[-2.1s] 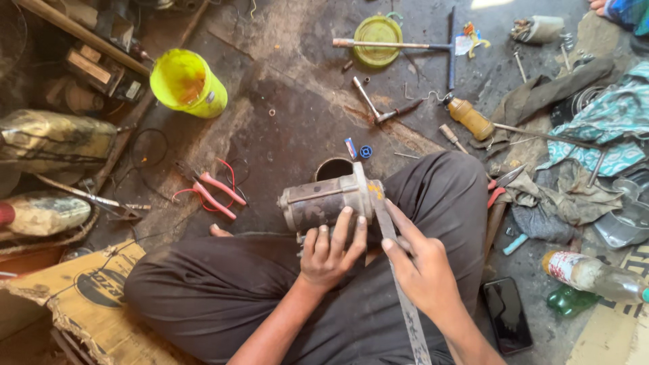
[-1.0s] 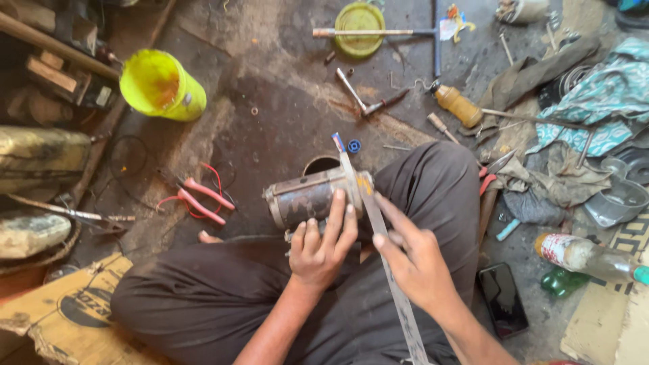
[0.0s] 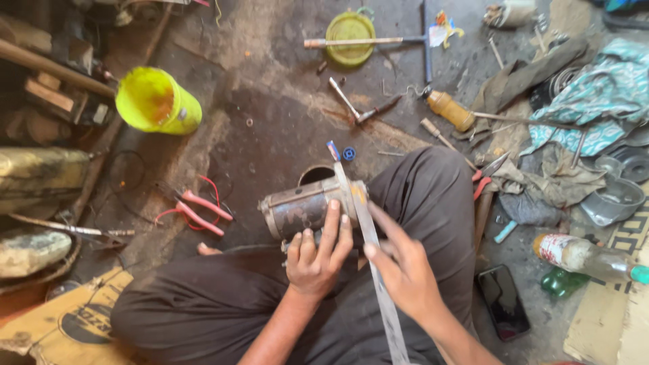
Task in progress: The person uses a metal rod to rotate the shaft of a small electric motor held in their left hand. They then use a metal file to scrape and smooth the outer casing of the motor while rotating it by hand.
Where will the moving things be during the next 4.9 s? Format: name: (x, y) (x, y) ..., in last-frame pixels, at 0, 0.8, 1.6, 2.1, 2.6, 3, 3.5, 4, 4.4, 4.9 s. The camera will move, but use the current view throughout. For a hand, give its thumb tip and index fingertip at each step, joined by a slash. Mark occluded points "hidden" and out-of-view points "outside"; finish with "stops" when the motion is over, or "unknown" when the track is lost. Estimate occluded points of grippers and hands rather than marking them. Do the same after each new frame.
grey metal starter motor: (312, 208) (310, 196) (310, 187) (309, 187) (312, 172) (319, 163) (312, 163) (318, 161) (324, 196) (324, 212)
long flat metal file: (380, 280) (373, 235) (367, 225) (370, 231) (466, 261) (442, 258) (418, 264) (417, 240) (419, 265) (379, 289)
left hand: (339, 231)/(343, 216) (335, 217)/(340, 200) (326, 214)/(336, 193) (329, 210)/(336, 189) (302, 198)/(285, 157) (310, 186)/(294, 151) (301, 186)/(281, 138) (339, 186)/(298, 139) (348, 211)/(290, 176) (343, 227)/(295, 192)
right hand: (371, 251)/(374, 209) (373, 241)/(372, 202) (368, 227)/(371, 188) (368, 233)/(371, 194) (460, 235)/(469, 194) (434, 234)/(442, 192) (397, 216)/(401, 180) (404, 174)/(419, 132) (403, 199)/(420, 157) (364, 230)/(370, 196)

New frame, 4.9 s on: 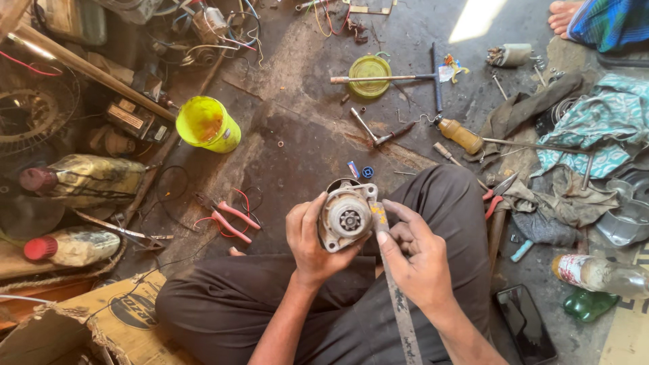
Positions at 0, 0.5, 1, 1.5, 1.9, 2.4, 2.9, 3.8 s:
grey metal starter motor: (347, 216) (349, 193) (335, 185) (339, 187) (341, 187) (342, 187) (344, 188) (340, 192)
long flat metal file: (396, 289) (395, 282) (380, 280) (377, 277) (372, 275) (378, 266) (373, 271) (391, 271)
left hand: (363, 232)/(322, 195) (369, 212)/(327, 172) (359, 209)/(316, 161) (362, 208)/(318, 167) (364, 206)/(318, 168) (364, 198)/(320, 168) (363, 201)/(318, 169) (362, 206)/(315, 173)
right hand: (382, 235)/(388, 204) (384, 224)/(391, 195) (364, 221)/(365, 195) (369, 216)/(374, 193) (368, 210)/(374, 189) (369, 200)/(376, 175) (371, 202)/(381, 181) (366, 202)/(370, 175)

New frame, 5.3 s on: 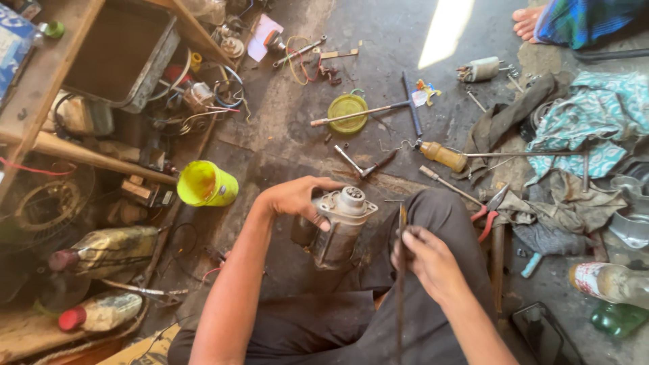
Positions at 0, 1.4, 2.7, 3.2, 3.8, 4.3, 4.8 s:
grey metal starter motor: (338, 225) (334, 239) (342, 243) (341, 238) (347, 240) stops
long flat metal file: (400, 284) (381, 268) (385, 313) (390, 304) (402, 320) (403, 307) (399, 311)
left hand: (324, 232)/(347, 188) (324, 274)/(324, 197) (348, 273)/(342, 206) (350, 267)/(338, 203) stops
right hand: (406, 232)/(398, 231) (386, 226)/(377, 228) (373, 265)/(374, 235) (372, 254)/(371, 230) (376, 260)/(376, 237) (371, 246)/(370, 223) (377, 259)/(376, 233)

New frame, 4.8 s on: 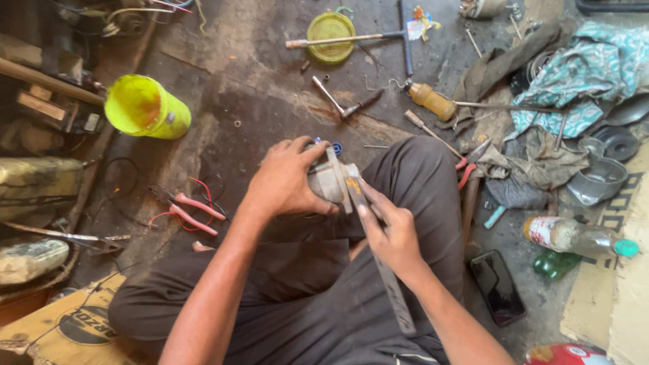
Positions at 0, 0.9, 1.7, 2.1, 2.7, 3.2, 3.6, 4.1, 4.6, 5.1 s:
grey metal starter motor: (326, 180) (304, 173) (304, 172) (306, 173) (315, 177) (324, 180) (324, 183) (321, 183) (307, 172) (305, 170)
long flat metal file: (379, 255) (366, 250) (362, 235) (366, 248) (369, 248) (388, 261) (389, 243) (394, 261) (378, 259) (351, 215)
left hand: (330, 213)/(322, 143) (313, 197)/(310, 138) (312, 197)/(315, 141) (313, 198)/(315, 139) (326, 207)/(317, 139) (331, 209)/(320, 140) (332, 212)/(321, 141) (334, 212)/(316, 143) (318, 200)/(308, 137) (320, 198)/(308, 134)
right hand: (360, 202)/(361, 175) (354, 207)/(356, 183) (346, 194)/(347, 169) (347, 193)/(347, 169) (353, 197)/(351, 169) (356, 193)/(355, 167) (357, 188)/(352, 162) (359, 198)/(357, 170) (359, 221)/(360, 195) (344, 211)/(338, 186)

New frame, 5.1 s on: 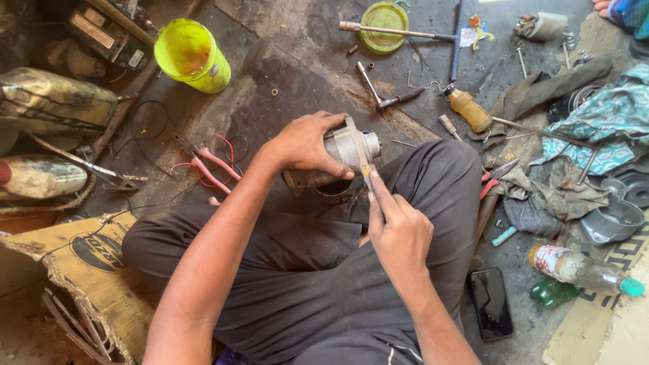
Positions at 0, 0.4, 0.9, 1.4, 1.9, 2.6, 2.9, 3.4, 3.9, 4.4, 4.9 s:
grey metal starter motor: (339, 150) (343, 152) (348, 153) (353, 160) (353, 162) (353, 164) (354, 165) (352, 163) (353, 162) (354, 162) (349, 156)
long flat metal file: (378, 201) (377, 191) (385, 195) (382, 185) (379, 173) (377, 182) (375, 178) (375, 176) (377, 175) (383, 193) (378, 194)
left hand: (349, 180)/(348, 116) (350, 180)/(349, 113) (353, 182)/(349, 117) (352, 189)/(355, 122) (354, 191)/(354, 123) (355, 196)/(353, 126) (351, 193)/(353, 125) (353, 194)/(353, 126) (355, 193)/(353, 124) (354, 192)/(354, 123) (353, 188)/(347, 120)
right hand: (372, 197)/(372, 170) (375, 189)/(372, 165) (379, 187)/(374, 165) (379, 177)/(375, 160) (376, 165)/(373, 153) (375, 175)/(374, 159) (376, 171)/(373, 157) (375, 169)/(371, 153) (374, 165)/(372, 150) (380, 183)/(378, 167) (375, 188)/(373, 165)

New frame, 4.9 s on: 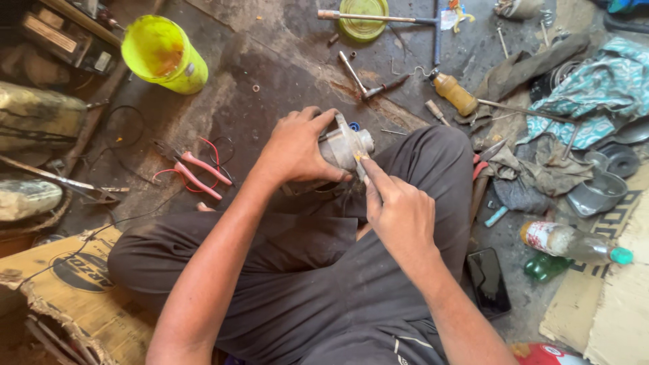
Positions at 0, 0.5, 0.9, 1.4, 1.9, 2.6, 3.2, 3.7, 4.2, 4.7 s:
grey metal starter motor: (338, 148) (336, 149) (339, 150) (342, 150) (347, 152) (349, 155) (349, 155) (350, 155) (343, 152) (322, 149)
long flat metal file: (371, 186) (368, 180) (373, 182) (372, 175) (376, 161) (378, 159) (368, 151) (375, 158) (372, 175) (381, 197)
left hand: (344, 180)/(332, 111) (342, 180)/(332, 109) (345, 181)/(334, 112) (345, 180)/(335, 111) (352, 183)/(338, 113) (355, 184)/(341, 113) (354, 186)/(340, 115) (353, 185)/(340, 116) (349, 180)/(336, 110) (332, 170)/(325, 114)
right hand: (368, 179)/(363, 156) (365, 175)/(361, 154) (369, 177)/(366, 157) (370, 167)/(367, 150) (373, 158)/(367, 144) (373, 154)/(366, 137) (368, 152)/(362, 135) (373, 154)/(367, 138) (372, 172)/(367, 150) (373, 192)/(374, 170)

